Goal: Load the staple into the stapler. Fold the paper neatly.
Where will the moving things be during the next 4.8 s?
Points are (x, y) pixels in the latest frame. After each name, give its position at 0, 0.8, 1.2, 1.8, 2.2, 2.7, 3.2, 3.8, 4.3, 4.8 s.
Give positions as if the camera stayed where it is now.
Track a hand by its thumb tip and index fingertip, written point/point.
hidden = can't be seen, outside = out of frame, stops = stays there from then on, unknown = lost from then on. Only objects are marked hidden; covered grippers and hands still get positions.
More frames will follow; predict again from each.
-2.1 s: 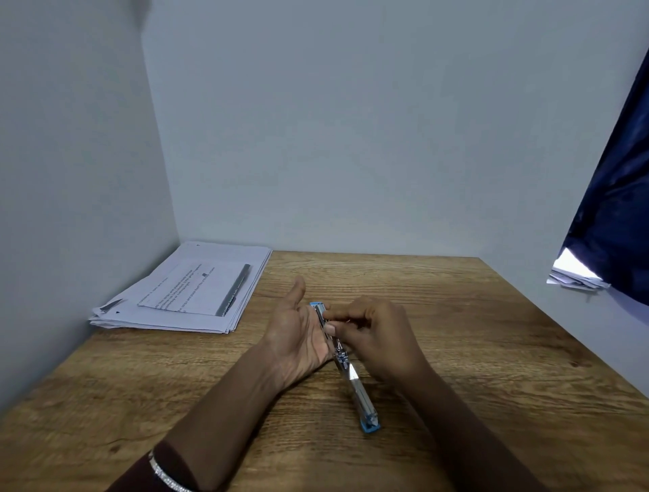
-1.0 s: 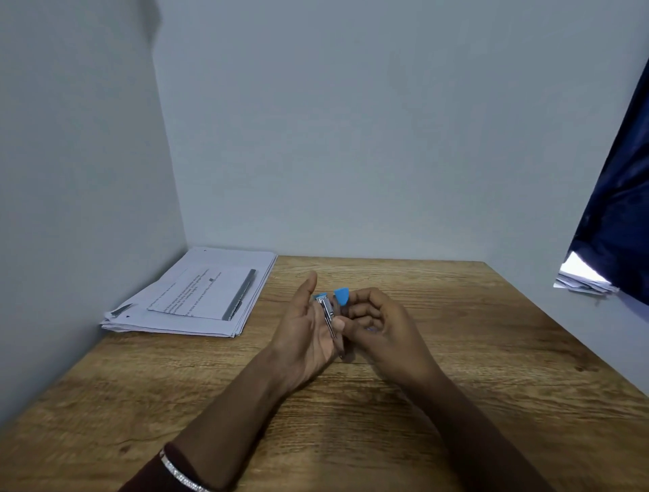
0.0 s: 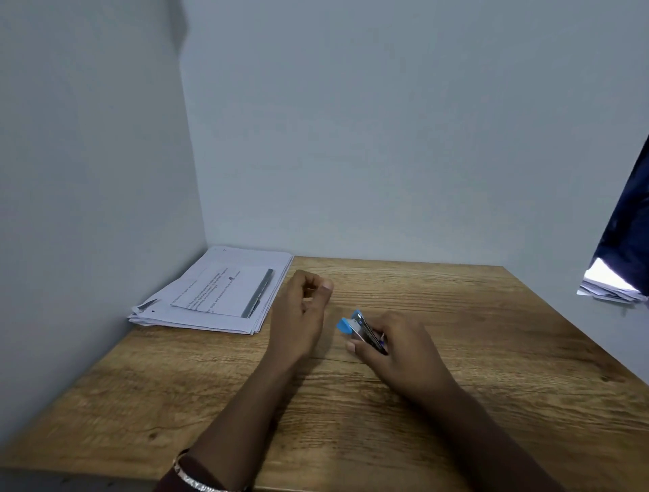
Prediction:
small blue and silver stapler: (364, 334) (351, 348) stops
folded printed paper with grey stripe: (225, 290) (229, 291) (265, 264) (367, 372) (348, 452) (305, 409) (299, 389) (296, 386) (292, 386) (284, 389)
left hand: (330, 281)/(326, 286) (207, 293)/(184, 292) (246, 279)/(247, 274) (308, 383)/(305, 356) (247, 463)/(314, 436) (280, 449)/(294, 425) (266, 385)/(253, 401) (271, 391)/(245, 371) (304, 426)/(320, 402) (316, 448)/(315, 387)
right hand: (347, 338)/(369, 349) (342, 338)/(344, 337) (359, 312)/(356, 317) (398, 351)/(396, 331) (376, 437)/(369, 419) (357, 420)/(336, 396) (348, 389)/(354, 387) (341, 384)/(353, 377) (342, 384)/(351, 380) (338, 372)/(346, 372)

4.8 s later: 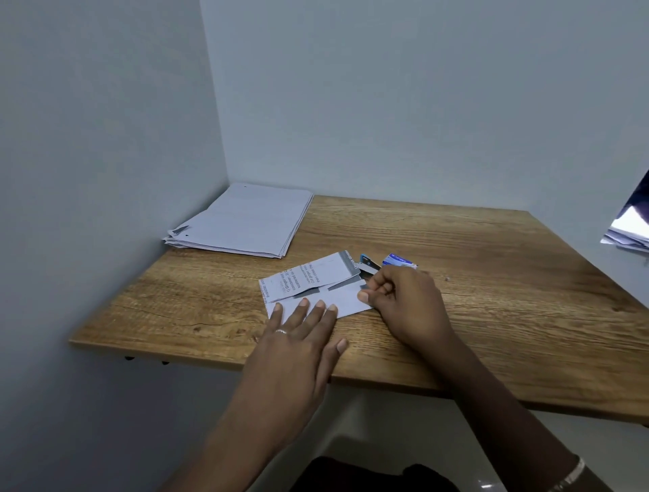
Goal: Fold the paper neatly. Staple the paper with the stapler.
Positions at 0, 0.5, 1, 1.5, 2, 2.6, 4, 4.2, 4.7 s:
small blue and silver stapler: (370, 267) (370, 267) (370, 267) (370, 267) (370, 267) (370, 267) (364, 261) (364, 259) (347, 217)
folded printed paper with grey stripe: (314, 290) (306, 296) (303, 298) (301, 299) (298, 299) (300, 299) (310, 192) (314, 195) (328, 170)
left hand: (342, 339)/(339, 299) (333, 345)/(323, 332) (322, 343)/(322, 329) (303, 360)/(306, 342) (292, 356)/(300, 351) (293, 360)/(298, 347) (310, 215)/(300, 216) (316, 214)/(311, 214) (319, 201)/(321, 192)
right hand: (359, 291)/(367, 292) (350, 278)/(371, 294) (330, 323)/(324, 325) (367, 307)/(342, 294) (359, 323)/(335, 311) (367, 303)/(349, 295) (345, 262)/(362, 245) (345, 267)/(365, 260) (340, 225)/(340, 206)

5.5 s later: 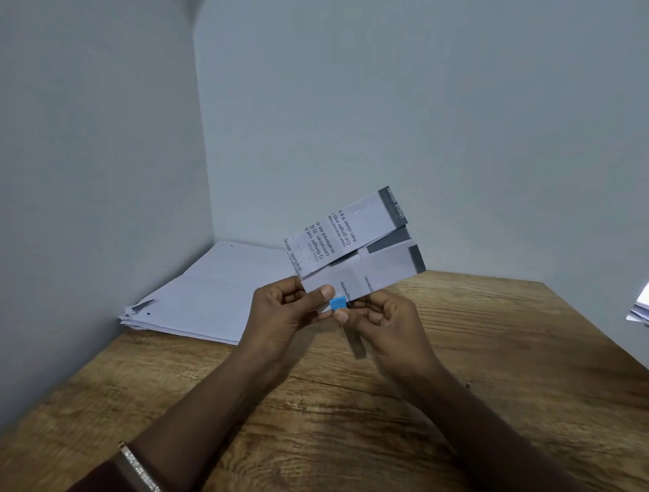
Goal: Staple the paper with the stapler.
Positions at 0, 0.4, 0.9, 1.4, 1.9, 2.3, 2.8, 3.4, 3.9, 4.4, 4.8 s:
small blue and silver stapler: (348, 324) (353, 325) (373, 322) (371, 312) (386, 306) (386, 304) (394, 298) (389, 298) (380, 318) (362, 329) (367, 322)
folded printed paper with grey stripe: (355, 251) (353, 254) (328, 258) (332, 297) (338, 304) (335, 308) (333, 305) (337, 278) (332, 269) (335, 260) (342, 259)
left hand: (330, 290)/(327, 288) (333, 294)/(327, 299) (319, 285)/(319, 273) (328, 289)/(300, 260) (338, 291)/(343, 290) (332, 286)/(345, 300) (309, 271)/(307, 294) (328, 302)/(330, 298) (329, 304)/(329, 296) (330, 296)/(333, 287) (334, 299)/(335, 285)
right hand: (335, 312)/(337, 294) (340, 310)/(341, 300) (364, 289)/(359, 293) (352, 311)/(345, 294) (355, 298)/(360, 302) (354, 300)/(350, 299) (361, 296)/(359, 293) (357, 290)/(369, 285) (349, 305)/(347, 300) (340, 315)/(331, 317) (345, 317)/(343, 295)

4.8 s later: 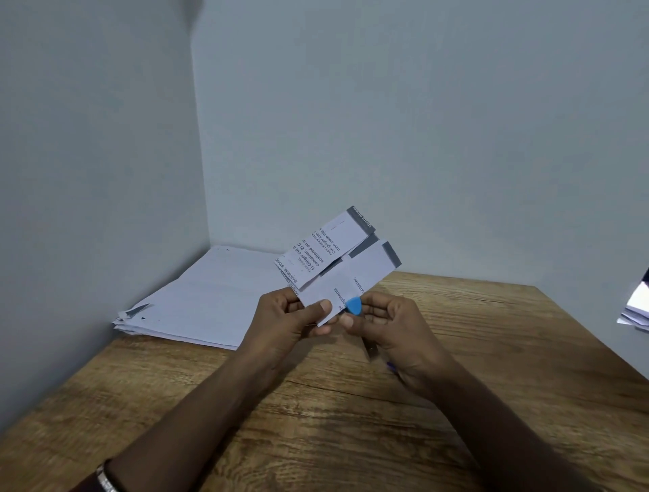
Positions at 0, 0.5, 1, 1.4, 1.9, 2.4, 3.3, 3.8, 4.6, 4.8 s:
small blue and silver stapler: (362, 326) (362, 329) (365, 329) (394, 308) (373, 312) (373, 314) (388, 306) (386, 308) (381, 311) (373, 314)
folded printed paper with grey stripe: (338, 264) (345, 265) (348, 266) (323, 280) (333, 306) (325, 316) (333, 320) (330, 320) (338, 296) (334, 287)
left hand: (330, 304)/(330, 289) (333, 306)/(332, 290) (336, 311)/(337, 292) (318, 299)/(256, 264) (320, 285)/(311, 278) (341, 311)/(340, 309) (331, 313)/(340, 309) (345, 310)/(335, 311) (340, 303)/(345, 317) (333, 309)/(337, 313)
right hand: (340, 321)/(338, 299) (345, 321)/(341, 313) (344, 316)/(342, 308) (356, 304)/(374, 299) (351, 311)/(352, 304) (343, 314)/(353, 311) (358, 303)/(354, 301) (355, 307)/(353, 301) (353, 308)/(350, 301) (346, 313)/(344, 306)

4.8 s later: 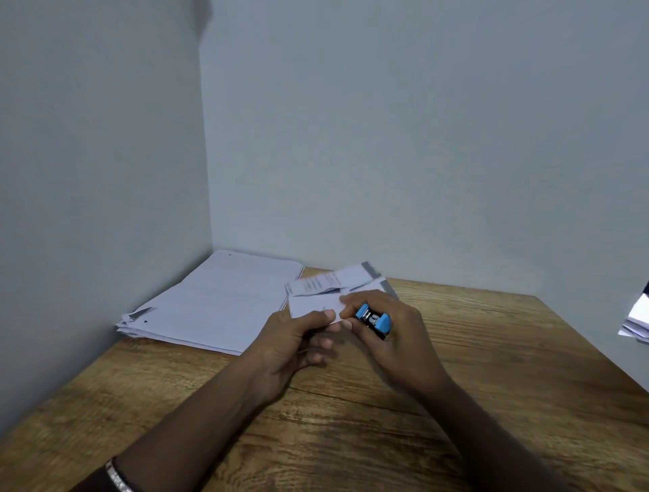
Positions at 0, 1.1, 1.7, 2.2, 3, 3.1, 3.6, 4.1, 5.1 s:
small blue and silver stapler: (373, 321) (361, 327) (365, 327) (406, 307) (384, 317) (386, 312) (383, 314) (385, 312) (478, 366)
folded printed paper with grey stripe: (335, 293) (332, 273) (342, 270) (327, 274) (328, 303) (334, 305) (328, 326) (329, 323) (342, 368)
left hand: (333, 315)/(338, 319) (332, 305)/(338, 304) (337, 307)/(340, 304) (327, 303)/(330, 294) (333, 306)/(326, 295) (321, 288)/(283, 273) (334, 299)/(333, 304) (327, 295)/(332, 314) (415, 423)/(384, 382)
right hand: (346, 319)/(345, 312) (350, 317)/(340, 306) (350, 319)/(345, 312) (379, 305)/(385, 299) (367, 320)/(364, 297) (367, 312)/(363, 297) (355, 310)/(351, 315) (355, 309)/(353, 310) (471, 371)/(484, 372)

